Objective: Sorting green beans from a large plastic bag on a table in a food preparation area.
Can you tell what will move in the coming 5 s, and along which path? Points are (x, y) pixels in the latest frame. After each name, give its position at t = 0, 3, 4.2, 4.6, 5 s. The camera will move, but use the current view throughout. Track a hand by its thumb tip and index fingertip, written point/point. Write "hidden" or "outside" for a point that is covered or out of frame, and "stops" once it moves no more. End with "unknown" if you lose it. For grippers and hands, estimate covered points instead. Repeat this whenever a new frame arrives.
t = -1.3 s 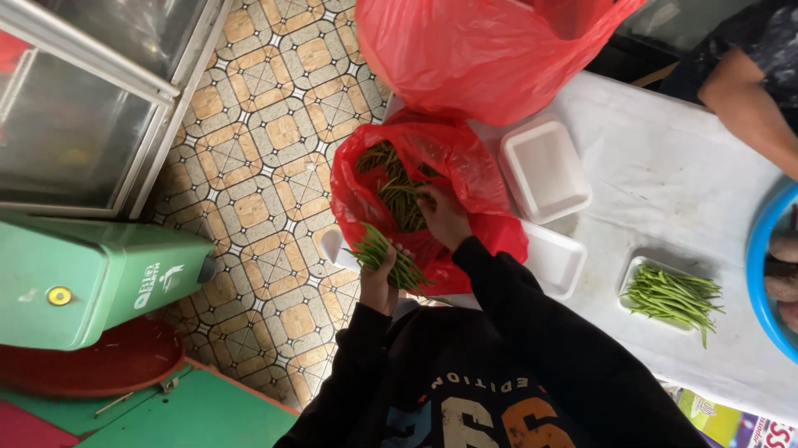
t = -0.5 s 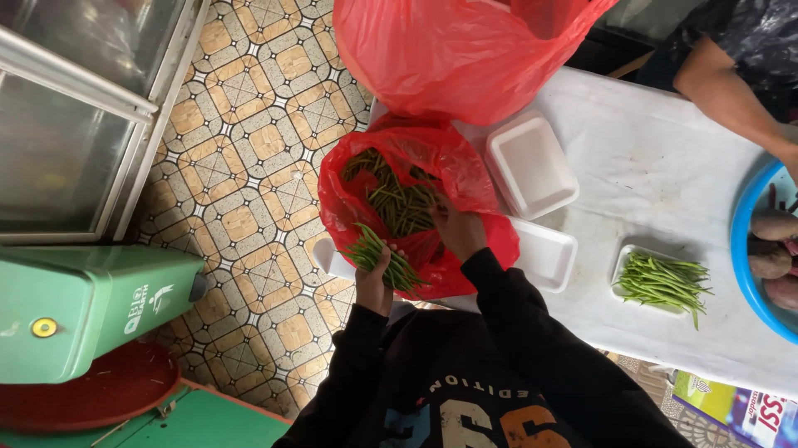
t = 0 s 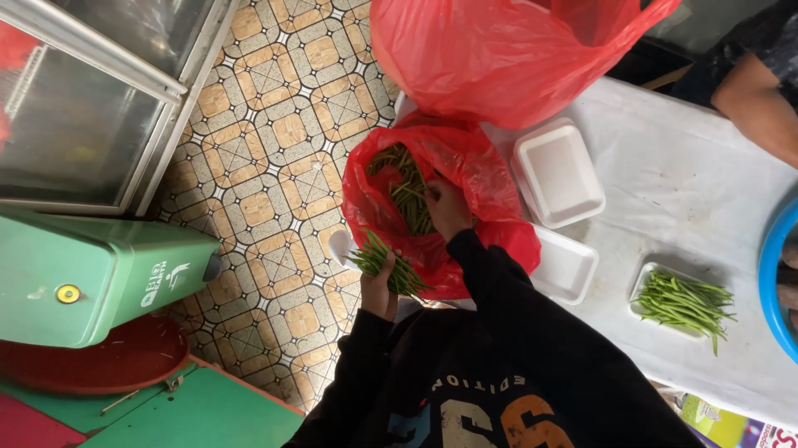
bunch of green beans: (385, 264) (392, 258) (391, 252) stops
left hand: (394, 255)/(393, 250) (395, 248)/(396, 245) (397, 243)/(395, 236) stops

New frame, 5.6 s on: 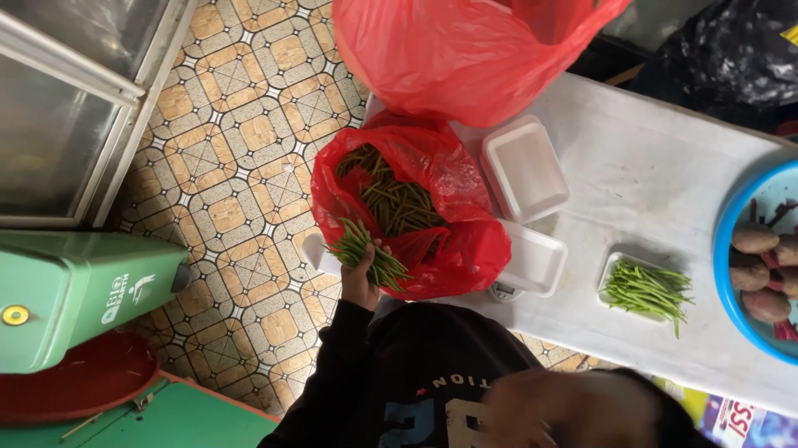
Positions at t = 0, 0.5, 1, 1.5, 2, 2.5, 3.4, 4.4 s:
bunch of green beans: (368, 255) (358, 258) (352, 259) (375, 264) (345, 264) (357, 266) (375, 257) (379, 266)
single green bean: hidden hidden hidden hidden hidden hidden (429, 243) (388, 244)
left hand: (372, 246)/(371, 238) (367, 247)/(363, 239) (366, 248)/(362, 245) (397, 260)/(389, 249) (356, 254)/(354, 248) (368, 257)/(365, 249) (392, 250)/(385, 240) (388, 259)/(383, 252)

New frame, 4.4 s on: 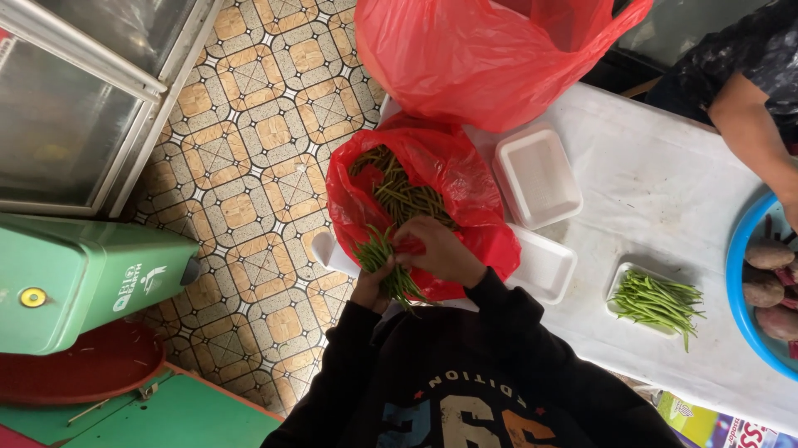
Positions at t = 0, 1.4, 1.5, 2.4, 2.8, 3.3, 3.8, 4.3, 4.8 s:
bunch of green beans: (387, 264) (380, 255) (377, 255) (380, 264) (363, 267) (363, 269) (383, 254) (384, 252) (374, 264)
single green bean: hidden hidden hidden hidden hidden (405, 222) (432, 209) (391, 233) hidden
left hand: (395, 258)/(391, 250) (393, 247)/(388, 240) (397, 246)/(387, 239) (392, 256)/(385, 248) (371, 255)/(366, 248) (370, 256)/(366, 250) (391, 242)/(386, 236) (386, 236)/(386, 230) (382, 250)/(377, 243)
right hand: (396, 253)/(394, 234) (437, 213)/(433, 193) (435, 215)/(429, 200) (399, 218)/(397, 209) (389, 216)/(394, 209) (402, 214)/(408, 213) (438, 201)/(437, 197) (405, 240)/(409, 241) (411, 204)/(409, 196)

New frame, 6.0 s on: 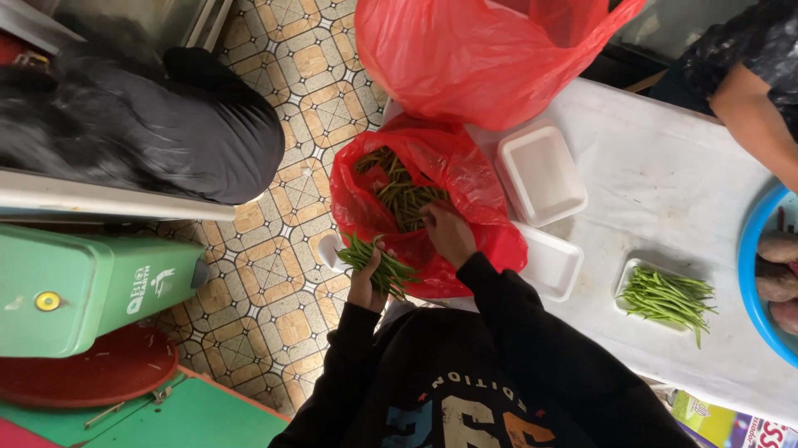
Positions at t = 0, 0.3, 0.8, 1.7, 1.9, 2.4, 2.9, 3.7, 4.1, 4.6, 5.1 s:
bunch of green beans: (375, 265) (373, 272) (376, 272) (384, 260) (391, 260) (387, 262) (364, 267) (378, 252) (375, 259) (361, 274) (375, 262)
long green bean: hidden hidden hidden (442, 185) (445, 191) (396, 247) hidden hidden hidden hidden hidden
left hand: (380, 250)/(381, 243) (379, 259)/(377, 253) (381, 255)/(382, 255) (389, 243)/(391, 244) (393, 240)/(401, 242) (384, 245)/(392, 240) (363, 251)/(369, 252) (377, 237)/(375, 232) (376, 244)/(372, 240) (365, 262)/(364, 259) (379, 247)/(376, 245)
right hand: (425, 216)/(421, 212) (421, 217)/(419, 215) (411, 216)/(418, 209) (435, 198)/(439, 189) (451, 196)/(454, 187) (401, 259)/(414, 251) (423, 220)/(427, 210) (448, 213)/(448, 205) (440, 210)/(440, 201) (388, 203)/(400, 199) (435, 185)/(438, 183)

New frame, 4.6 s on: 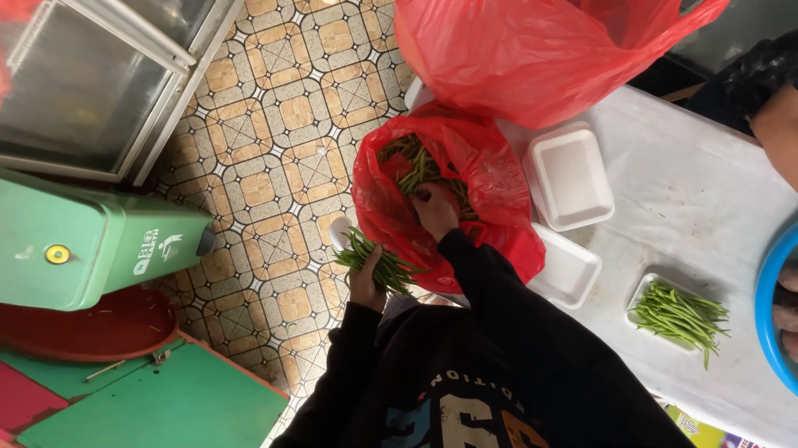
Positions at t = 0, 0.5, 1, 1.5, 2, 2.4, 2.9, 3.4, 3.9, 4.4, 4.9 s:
bunch of green beans: (377, 261) (392, 251) (407, 240) (405, 235) (401, 242) (390, 240) (390, 238) (392, 246) (378, 257) (383, 257) (409, 241)
few pale green beans: hidden (449, 195) (432, 214) (423, 216) (426, 221) (410, 225) (412, 217) hidden hidden hidden hidden
left hand: (382, 250)/(381, 247) (397, 236)/(394, 234) (413, 224)/(416, 207) (412, 223)/(406, 209) (403, 223)/(397, 219) (389, 222)/(386, 217) (387, 223)/(386, 219) (394, 232)/(393, 230) (384, 245)/(381, 242) (390, 243)/(387, 240) (414, 226)/(408, 224)
right hand: (409, 192)/(421, 189) (467, 179)/(469, 177) (456, 206)/(454, 207) (448, 212)/(456, 216) (437, 217)/(446, 216) (425, 223)/(432, 218) (430, 218)/(435, 214) (438, 186)/(441, 182) (421, 179)/(425, 176) (422, 188)/(424, 186) (466, 215)/(469, 212)

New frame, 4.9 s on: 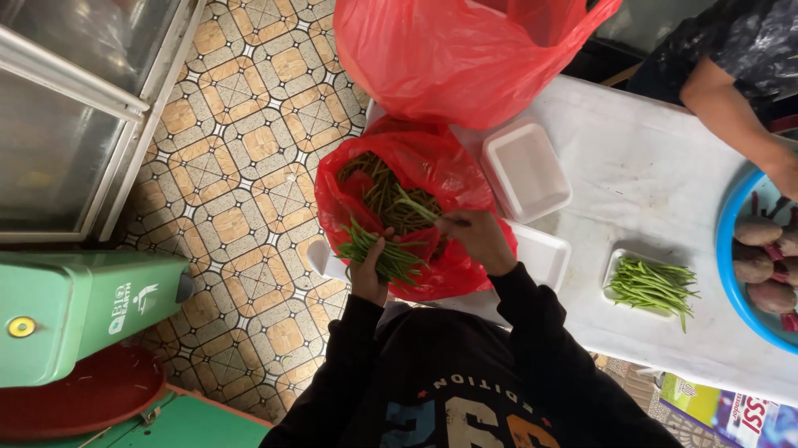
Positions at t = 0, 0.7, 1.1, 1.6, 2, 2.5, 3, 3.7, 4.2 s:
bunch of green beans: (382, 255) (383, 250) (381, 250) (370, 252) (365, 260) (356, 267) (371, 253) (376, 276) (367, 275)
few green beans: (418, 207) (404, 247) (392, 227) (373, 242) hidden hidden hidden hidden hidden
single green bean: hidden hidden hidden hidden hidden hidden (420, 233) (371, 255) hidden
left hand: (384, 240)/(378, 239) (391, 240)/(385, 234) (382, 236)/(381, 230) (360, 243)/(365, 233) (361, 240)/(361, 242) (353, 251)/(350, 249) (379, 236)/(379, 236) (380, 257)/(376, 252) (368, 263)/(366, 260)
right hand: (431, 223)/(434, 218) (413, 246)/(413, 252) (408, 241)/(408, 230) (386, 248)/(387, 243) (381, 241)/(385, 238) (380, 188)/(387, 189) (416, 200)/(417, 198) (370, 239)/(371, 238) (383, 202)/(379, 189)

